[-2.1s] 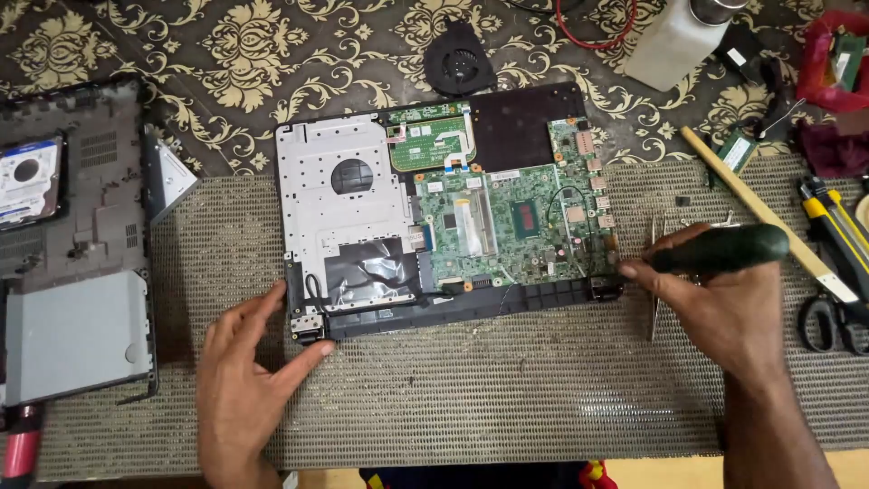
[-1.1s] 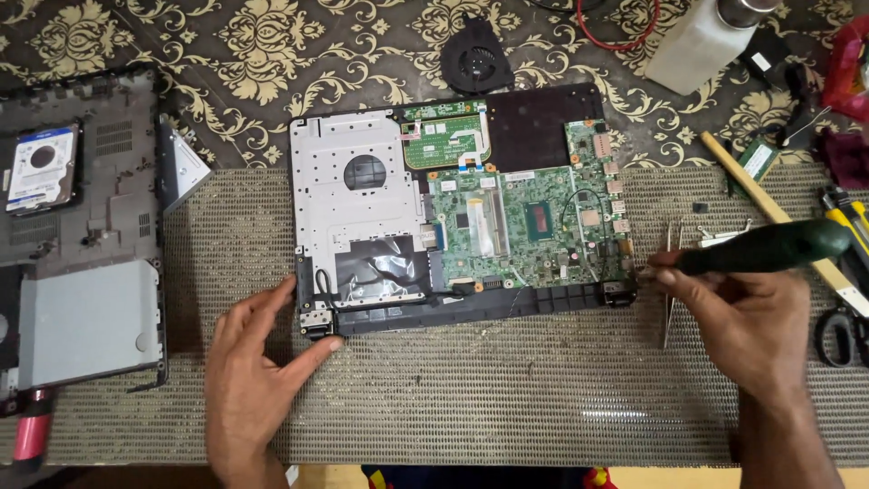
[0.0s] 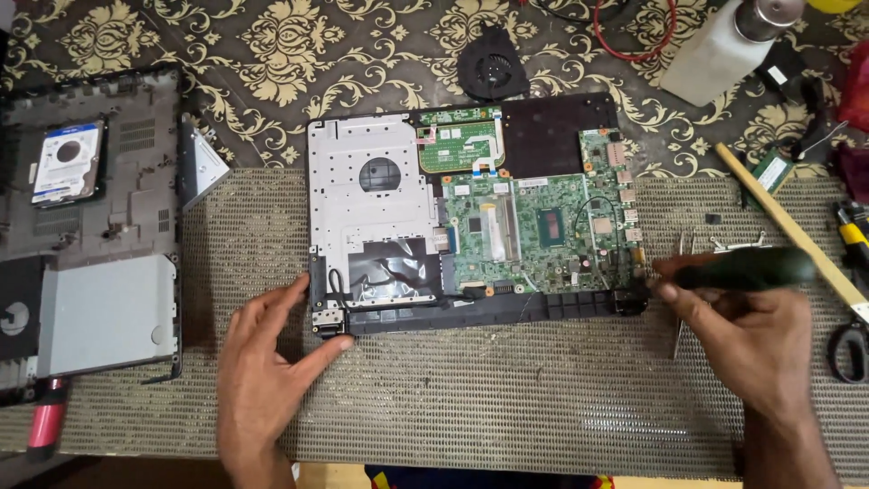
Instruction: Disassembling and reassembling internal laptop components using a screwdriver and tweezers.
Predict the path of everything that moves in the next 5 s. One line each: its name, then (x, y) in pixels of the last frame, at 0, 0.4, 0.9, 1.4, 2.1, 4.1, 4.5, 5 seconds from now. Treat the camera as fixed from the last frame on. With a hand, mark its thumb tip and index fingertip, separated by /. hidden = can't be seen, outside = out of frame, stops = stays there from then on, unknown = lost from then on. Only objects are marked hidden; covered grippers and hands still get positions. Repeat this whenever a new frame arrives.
green-handled screwdriver: (720, 272) (736, 262) (754, 275) (746, 263) hidden (660, 402) (621, 353) (612, 354)
left hand: (347, 350)/(302, 278) (347, 351)/(303, 278) (346, 349)/(301, 277) (344, 350)/(300, 276) (341, 344)/(300, 273) (283, 332)/(269, 304) (481, 397)/(485, 369) (490, 391)/(490, 375)
right hand: (664, 288)/(671, 264) (667, 285)/(677, 266) (667, 280)/(681, 277) (667, 280)/(678, 267) outside (591, 454)/(585, 422) (566, 371)/(562, 354) (557, 374)/(558, 357)

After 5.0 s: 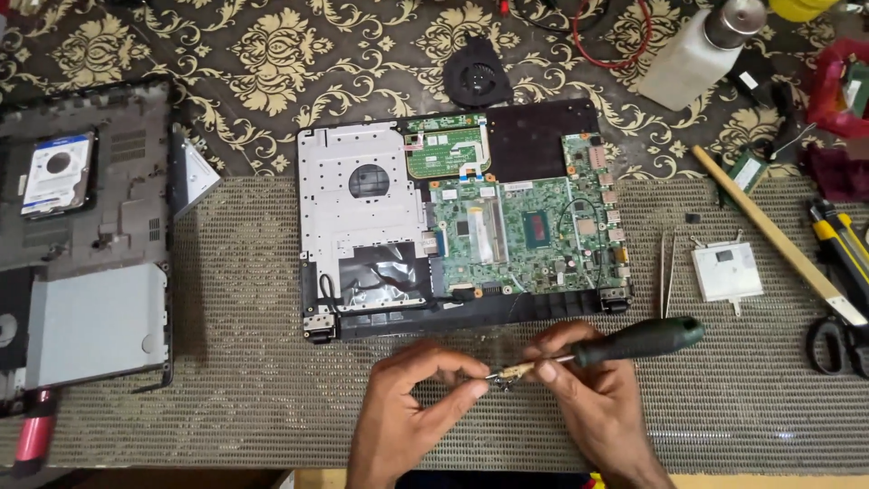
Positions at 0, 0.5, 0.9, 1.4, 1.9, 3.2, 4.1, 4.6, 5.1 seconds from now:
green-handled screwdriver: (597, 350) (595, 343) (573, 323) (572, 345) (576, 342) (579, 346) (627, 362) (625, 357) (626, 373)
left hand: (480, 390)/(480, 375) (488, 386)/(492, 374) (481, 376)/(482, 361) (476, 381)/(483, 381) (484, 390)/(491, 380) (499, 406)/(500, 391) (526, 427)/(534, 417) (509, 416)/(522, 410) (519, 445)/(528, 441)
right hand: (544, 371)/(545, 355) (528, 370)/(527, 359) (527, 351)/(525, 338) (523, 370)/(522, 358) (529, 370)/(521, 358) (529, 378)/(529, 376) (560, 405)/(564, 402) (555, 397)/(563, 394) (558, 422)/(564, 425)

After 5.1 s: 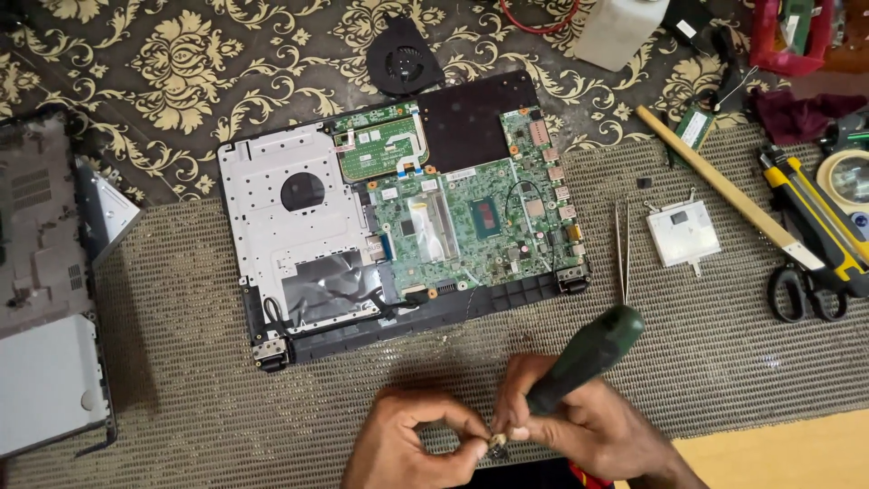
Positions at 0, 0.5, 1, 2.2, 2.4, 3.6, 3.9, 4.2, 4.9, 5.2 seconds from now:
green-handled screwdriver: (565, 375) (561, 372) (561, 363) (569, 305) (664, 193) (696, 117) stops
thin black antenna wire: (525, 183) (525, 183) (525, 183) (525, 183) (525, 183) (538, 232) (530, 254) (543, 283) (546, 291) (547, 281)
left hand: (485, 448)/(493, 443) (431, 391)/(437, 384) (444, 392)/(446, 384) (409, 381)/(416, 357) (285, 347)/(277, 322) (296, 377)/(239, 308) stops
right hand: (511, 428)/(519, 428) (534, 378)/(549, 341) (513, 369)/(522, 362) (562, 344)/(558, 314) (638, 239)/(641, 197) (568, 238)/(539, 245) (538, 286)/(518, 256) (549, 303)/(532, 283) (587, 290)/(551, 298) (600, 284)/(550, 288)

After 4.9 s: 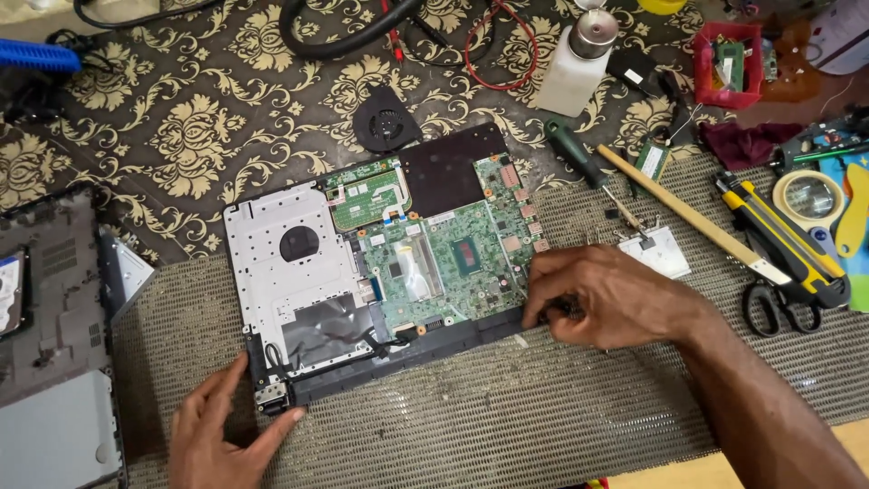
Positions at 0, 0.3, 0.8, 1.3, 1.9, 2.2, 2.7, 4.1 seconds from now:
thin black antenna wire: (527, 323) (526, 313) (542, 275) (549, 267) (536, 216) (534, 219) (518, 227) hidden
left hand: (299, 418)/(244, 354) (299, 417)/(245, 354) (299, 418)/(244, 355) (298, 419)/(244, 356) (298, 419)/(243, 354) (297, 422)/(243, 358) (294, 417)/(243, 356) (241, 257)/(227, 227)
right hand: (564, 320)/(531, 330) (575, 313)/(529, 320) (534, 301)/(532, 293) (534, 292)/(537, 286) (539, 231)/(543, 238) (528, 210)/(530, 213) (503, 205)/(504, 193) (485, 251)/(483, 244)

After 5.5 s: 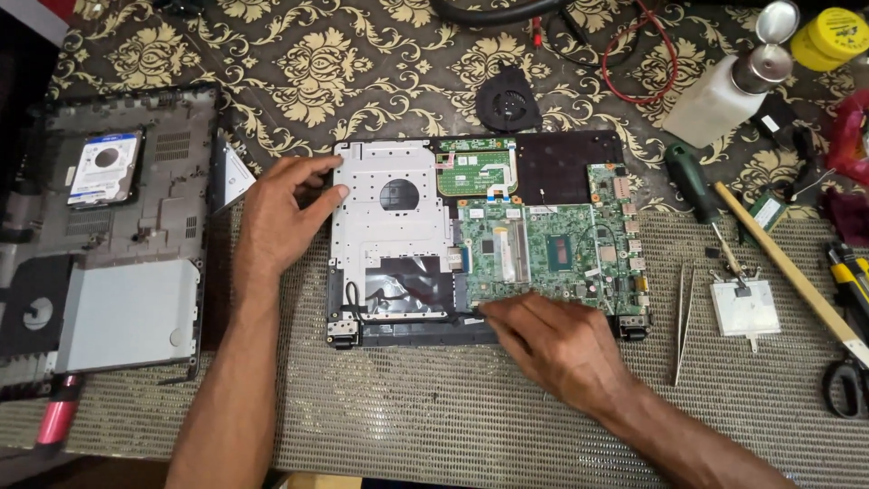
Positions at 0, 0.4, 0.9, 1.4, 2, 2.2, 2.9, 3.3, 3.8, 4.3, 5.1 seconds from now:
black display cable with connector: (455, 316) (470, 315) (486, 317) stops
left hand: (344, 193)/(338, 163) (440, 311)/(455, 298) (468, 329)/(469, 317) (475, 331)/(476, 306) (475, 331)/(477, 318) (477, 330)/(474, 322) (478, 325)/(471, 321) (480, 325)/(471, 320) (481, 325)/(474, 315) stops

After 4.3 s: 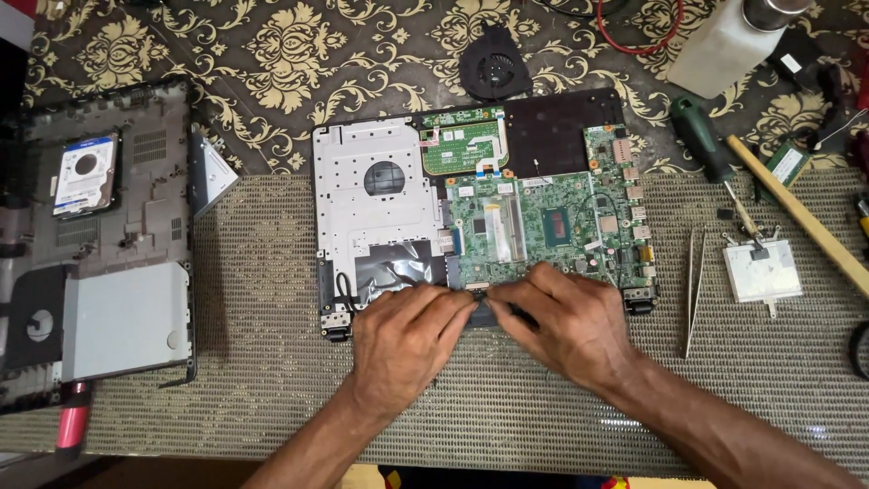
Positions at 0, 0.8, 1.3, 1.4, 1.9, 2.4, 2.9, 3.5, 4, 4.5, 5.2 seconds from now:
left hand: (477, 306)/(467, 298) (474, 305)/(466, 293) (471, 304)/(456, 295) (471, 305)/(460, 290) (473, 304)/(466, 296) (475, 304)/(466, 296) (458, 297)/(460, 293) (462, 294)/(461, 294) (459, 301)/(469, 301) stops

